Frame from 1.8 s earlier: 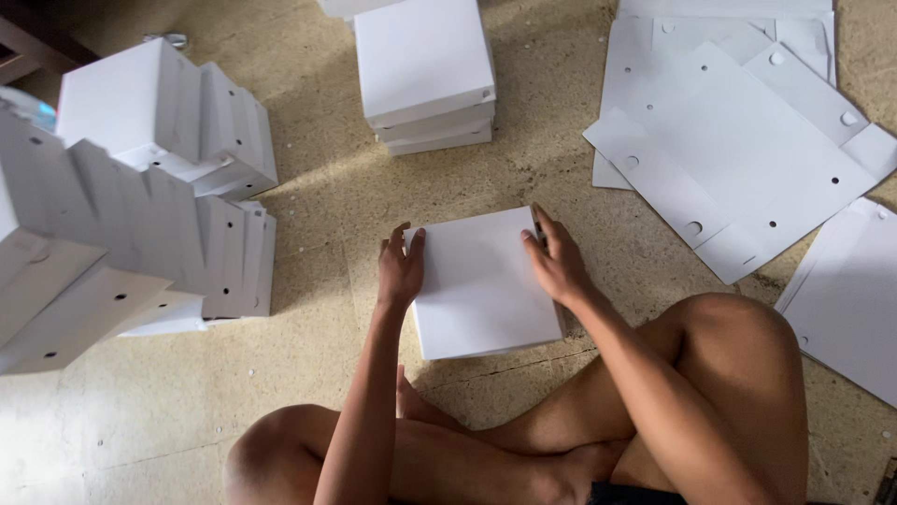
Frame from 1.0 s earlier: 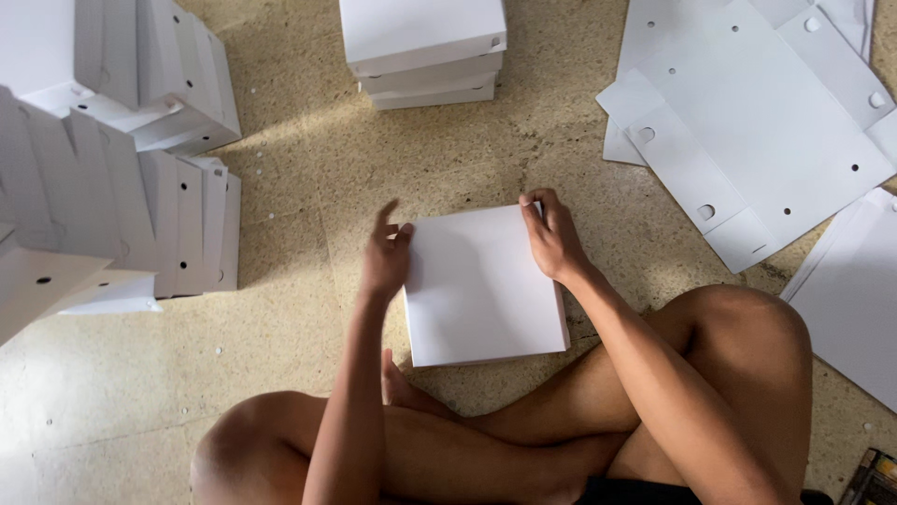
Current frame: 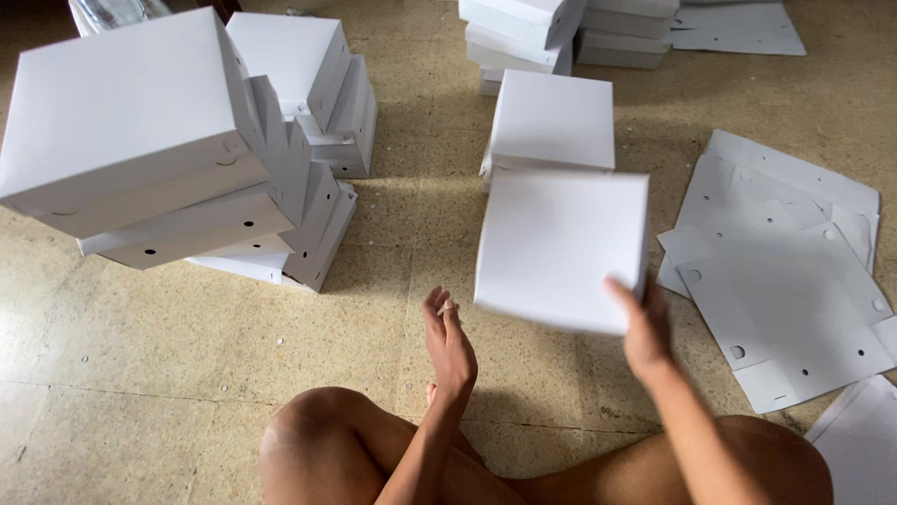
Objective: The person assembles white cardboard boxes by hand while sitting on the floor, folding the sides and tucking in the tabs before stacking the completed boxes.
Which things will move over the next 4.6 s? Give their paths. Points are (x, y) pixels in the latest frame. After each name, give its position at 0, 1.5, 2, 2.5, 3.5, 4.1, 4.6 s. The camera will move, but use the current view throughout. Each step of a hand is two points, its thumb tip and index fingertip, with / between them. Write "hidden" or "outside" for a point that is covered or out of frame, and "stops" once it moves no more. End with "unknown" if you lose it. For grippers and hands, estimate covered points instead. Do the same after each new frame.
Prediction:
closed white cardboard box: (563, 248) (551, 90) stops
white cardboard box base with holes and tabs: (785, 309) (798, 291) (835, 298) outside (514, 324) (517, 305) (522, 309)
left hand: (451, 299)/(444, 288) (702, 339)/(749, 325) (764, 308)/(780, 315) (661, 343)/(647, 297) (535, 425)/(540, 397) (560, 372)/(558, 366) (577, 378)/(570, 366)
right hand: (596, 272)/(609, 261) (729, 371)/(755, 340) (804, 345)/(800, 335) outside (608, 373)/(607, 385) (582, 371)/(585, 374) (578, 371)/(581, 354)

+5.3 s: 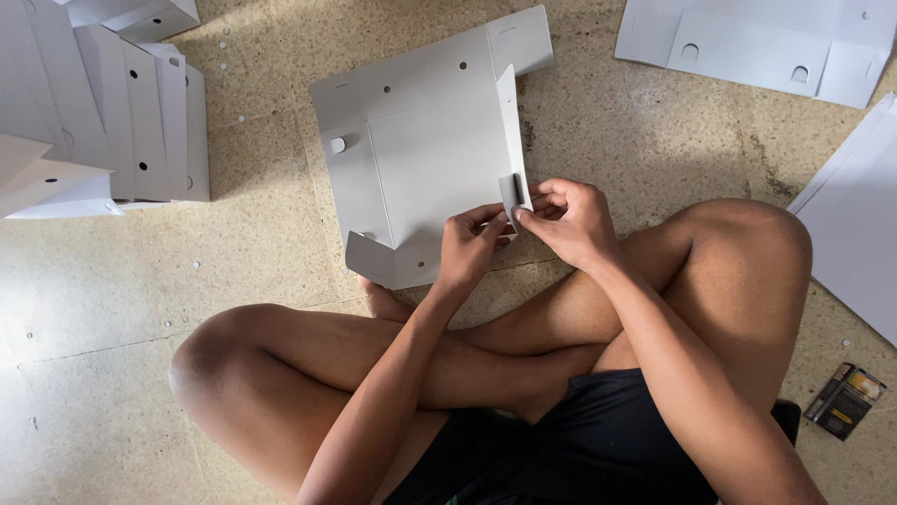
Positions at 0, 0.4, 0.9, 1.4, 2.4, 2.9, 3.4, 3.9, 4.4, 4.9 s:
white cardboard box base with holes and tabs: (437, 157) (417, 163) (475, 210) (486, 201) (451, 216) (453, 219) (449, 218) (456, 215) (454, 219) (449, 219)
left hand: (505, 217)/(512, 206) (517, 222)/(508, 212) (499, 141)/(532, 87) (540, 96)/(545, 87) (516, 194)/(512, 162) (530, 195)/(531, 160) (527, 169)/(535, 161) (544, 176)/(542, 167) (547, 181)/(540, 168) (538, 177)/(529, 156)
right hand: (514, 215)/(522, 196) (515, 208)/(511, 209) (548, 184)/(548, 174) (568, 170)/(563, 163) (546, 172)/(547, 162) (551, 173)/(550, 177) (550, 175)/(550, 177) (547, 173)/(556, 180) (545, 173)/(557, 187) (540, 172)/(552, 198)

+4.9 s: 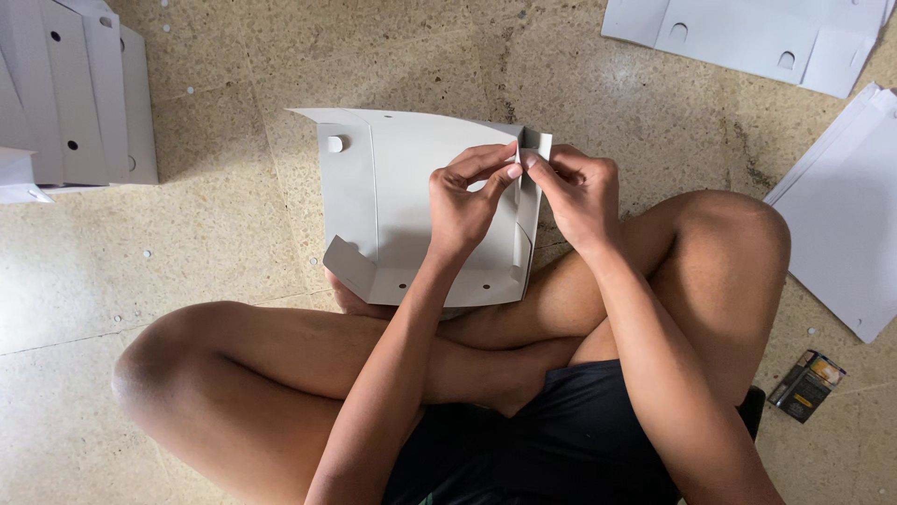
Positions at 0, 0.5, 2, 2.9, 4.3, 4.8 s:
left hand: (521, 164)/(511, 141) (523, 170)/(511, 143) (543, 174)/(535, 147) (522, 163)/(516, 163) (519, 163)/(516, 162) (507, 156)/(517, 149)
right hand: (522, 158)/(535, 186) (526, 161)/(534, 174) (541, 150)/(541, 159) (529, 161)/(536, 167) (526, 157)/(531, 161) (525, 161)/(527, 159)

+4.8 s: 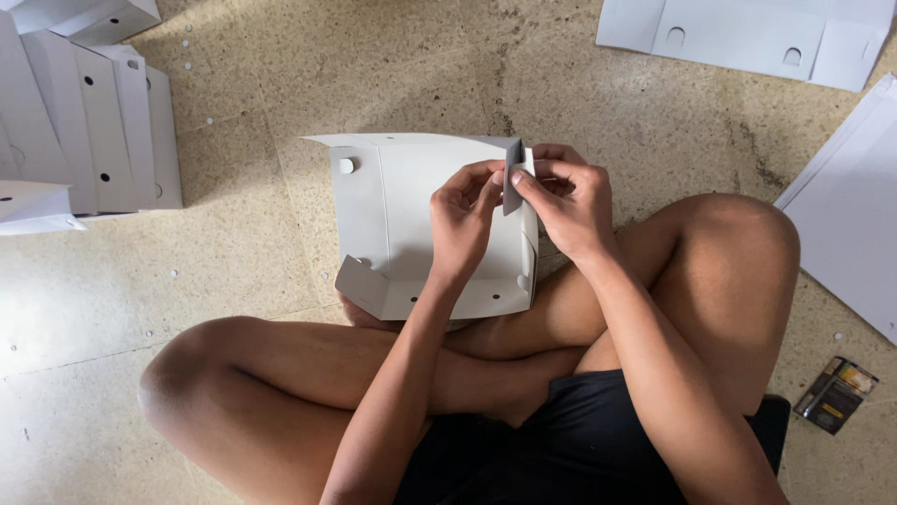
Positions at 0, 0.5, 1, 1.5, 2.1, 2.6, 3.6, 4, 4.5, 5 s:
white cardboard box base with holes and tabs: (432, 226) (429, 227) (434, 230) (423, 233) (427, 229) (452, 103) (423, 209) (430, 184) (400, 182) (390, 190)
left hand: (497, 173)/(508, 166) (499, 173)/(503, 163) (492, 169)/(501, 166) (497, 165)/(503, 164) (506, 173)/(511, 146) (553, 189)/(560, 186) (511, 257)/(521, 248) (522, 251)/(499, 233) (477, 241)/(456, 199) (482, 94)/(437, 100)
right hand: (516, 177)/(518, 175) (515, 172)/(525, 173) (507, 174)/(511, 174) (501, 196)/(523, 145) (516, 186)/(532, 147) (577, 165)/(560, 156) (526, 172)/(523, 174) (512, 186)/(494, 185) (502, 213)/(506, 207) (499, 233)/(512, 243)

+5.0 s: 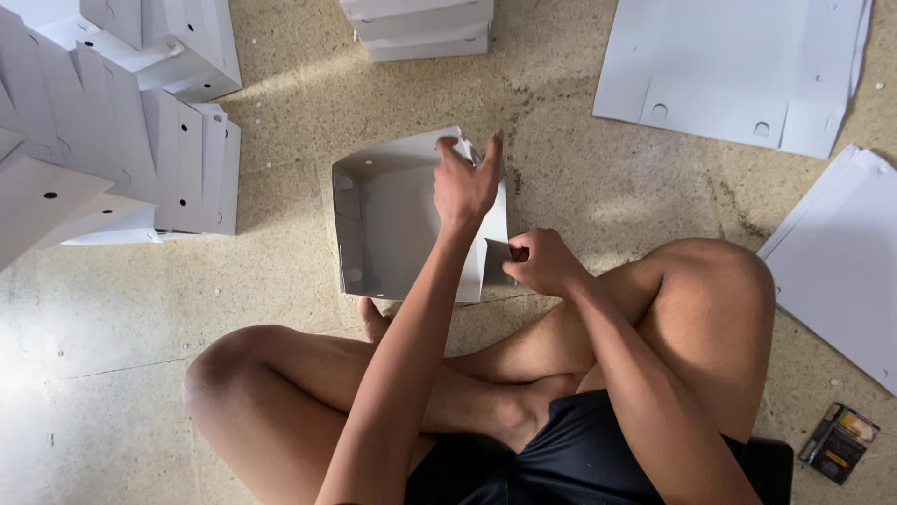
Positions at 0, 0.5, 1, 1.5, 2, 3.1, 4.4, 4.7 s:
white cardboard box base with holes and tabs: (413, 217) (418, 208) (411, 204) (416, 204) (397, 213) (450, 259) (443, 253) (442, 253)
left hand: (492, 141)/(457, 147) (487, 262)/(478, 258) (486, 245)/(486, 251) (490, 250)/(492, 249) (487, 247)/(482, 239) (509, 226)/(506, 211) (498, 213)/(498, 203) (499, 213)/(498, 203)
right hand: (506, 259)/(516, 269) (498, 243)/(515, 251) (491, 252)/(488, 231) (491, 252)/(499, 231) (481, 252)/(477, 248) (527, 210)/(525, 207) (519, 209)/(519, 215) (511, 209)/(510, 210)

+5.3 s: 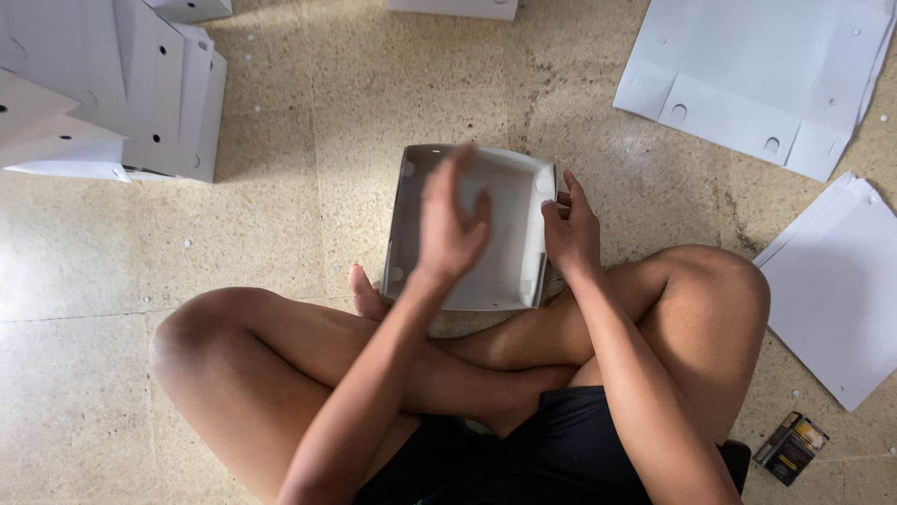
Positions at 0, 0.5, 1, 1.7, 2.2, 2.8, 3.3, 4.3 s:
white cardboard box base with holes and tabs: (471, 229) (475, 219) (442, 211) (447, 177) stops
flat square white cardboard lid sheet: (838, 289) (838, 289) (838, 289) (838, 289) (838, 289) (855, 288) outside (506, 171)
left hand: (486, 193)/(473, 141) (424, 164)/(414, 137) (410, 304)/(383, 214) (564, 304)/(580, 250) (811, 330)/(813, 300) (640, 271)/(663, 215) (379, 251)/(395, 229) (465, 277)/(452, 209)
right hand: (546, 202)/(566, 172) (536, 175)/(547, 150) (493, 303)/(534, 203) (716, 238)/(726, 203) (790, 342)/(830, 307) (863, 325)/(836, 331) outside (558, 207)/(572, 207)

